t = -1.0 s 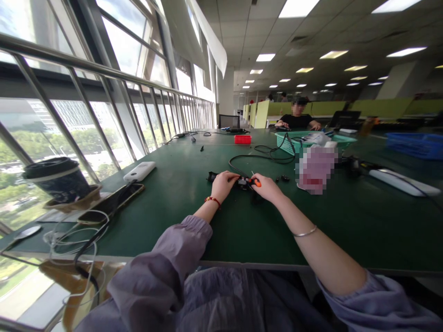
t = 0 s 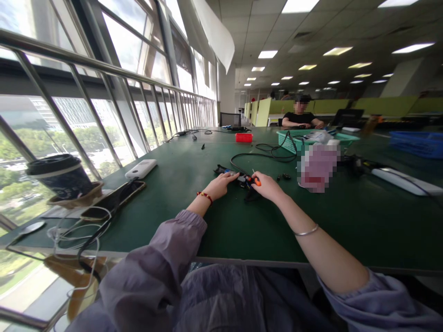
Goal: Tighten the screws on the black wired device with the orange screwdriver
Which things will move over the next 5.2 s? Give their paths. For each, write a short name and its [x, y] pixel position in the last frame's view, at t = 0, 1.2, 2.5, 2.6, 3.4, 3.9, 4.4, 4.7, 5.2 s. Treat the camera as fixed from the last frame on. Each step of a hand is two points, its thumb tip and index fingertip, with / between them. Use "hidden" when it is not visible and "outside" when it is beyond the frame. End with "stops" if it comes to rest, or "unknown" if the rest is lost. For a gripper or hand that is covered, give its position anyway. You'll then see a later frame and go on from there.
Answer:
orange screwdriver: [256, 180] [256, 180] [268, 172] [269, 172] [267, 171] [266, 171] [266, 172] [261, 166] [261, 167]
left hand: [224, 183]/[239, 174] [243, 179]/[245, 179] [234, 184]/[232, 174] stops
right hand: [253, 186]/[251, 180] [252, 186]/[251, 180] [268, 166]/[270, 172] [269, 165]/[272, 172] [267, 165]/[268, 171] [262, 165]/[266, 161] [260, 163]/[264, 165] [258, 167]/[264, 156] [256, 167]/[262, 157]

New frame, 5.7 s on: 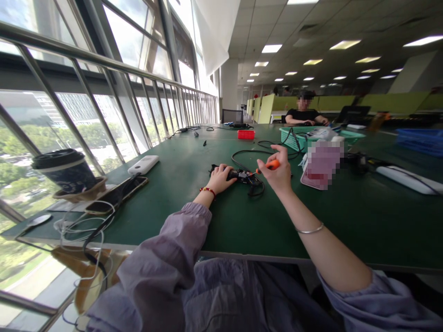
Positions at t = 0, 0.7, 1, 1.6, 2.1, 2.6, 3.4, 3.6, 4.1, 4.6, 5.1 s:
right hand: [259, 162]/[267, 150] [260, 163]/[265, 152] [260, 161]/[262, 161] [260, 163]/[265, 152] [259, 161]/[264, 155] [261, 160]/[262, 161] [261, 160]/[262, 161] [259, 162]/[266, 150] [261, 160]/[265, 158] [257, 162]/[261, 159] [261, 160]/[265, 158]

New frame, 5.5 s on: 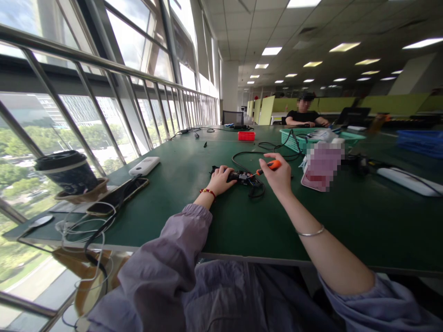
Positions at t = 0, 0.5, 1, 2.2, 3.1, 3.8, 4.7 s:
right hand: [261, 163]/[266, 155] [259, 165]/[260, 159] [258, 167]/[265, 153] [258, 165]/[266, 154] [258, 164]/[264, 160] [261, 163]/[265, 170] [255, 167]/[260, 172]

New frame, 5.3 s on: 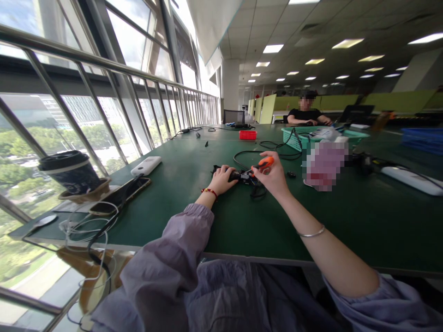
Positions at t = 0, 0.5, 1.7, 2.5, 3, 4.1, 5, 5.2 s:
orange screwdriver: [262, 165] [262, 164] [264, 172] [249, 185] [248, 185] [258, 174] stops
black wired device: [236, 175] [236, 177] [233, 176] [153, 163] [157, 169] [236, 178] stops
left hand: [237, 181]/[236, 171] [237, 182]/[236, 171] [233, 181]/[229, 177] [157, 168]/[148, 165] [152, 176]/[148, 167] [180, 172]/[180, 168] [227, 187]/[233, 189] [232, 192]/[239, 192]
right hand: [255, 168]/[261, 159] [256, 167]/[263, 152] [254, 170]/[252, 171] [241, 190]/[238, 188] [242, 191]/[238, 188] [253, 182]/[251, 171] stops

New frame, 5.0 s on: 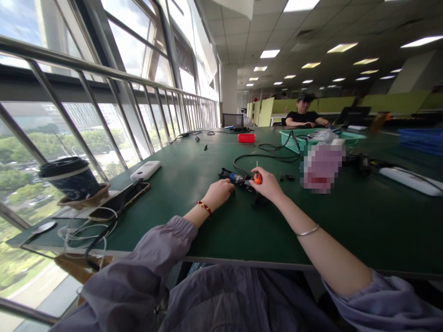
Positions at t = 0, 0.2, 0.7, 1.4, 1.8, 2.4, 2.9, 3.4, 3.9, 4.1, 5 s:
orange screwdriver: [258, 176] [258, 177] [252, 178] [252, 179] [252, 177] [253, 179] [249, 187] [248, 186] [250, 182] [251, 182] [267, 170]
left hand: [226, 190]/[233, 193] [231, 195]/[238, 195] [241, 180]/[242, 177] [236, 184]/[241, 181] [242, 181]/[240, 179] [239, 179]/[239, 176] [239, 188]/[240, 177] [239, 188]/[240, 177] [240, 185]/[238, 178] stops
right hand: [251, 183]/[250, 174] [253, 183]/[250, 175] [248, 186]/[244, 178] [248, 186]/[244, 179] [246, 184]/[245, 177] [247, 183]/[244, 182] [251, 189]/[243, 189] [251, 188]/[244, 188] [249, 184]/[246, 182] [247, 182]/[247, 181] [264, 164]/[265, 170]

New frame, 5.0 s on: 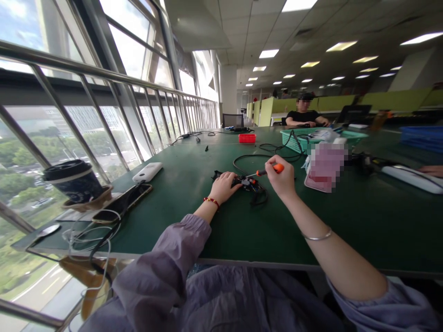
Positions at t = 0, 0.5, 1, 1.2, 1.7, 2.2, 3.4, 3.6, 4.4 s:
orange screwdriver: [270, 171] [268, 172] [267, 174] [268, 173] [266, 172] [262, 166] [260, 166] [264, 172] [263, 171]
right hand: [267, 165]/[268, 170] [265, 166]/[266, 172] [262, 168]/[265, 175] [263, 167]/[265, 174] [260, 167]/[263, 170] [257, 169]/[263, 158] [255, 167]/[261, 157] [256, 165]/[261, 161] [256, 164]/[261, 164]

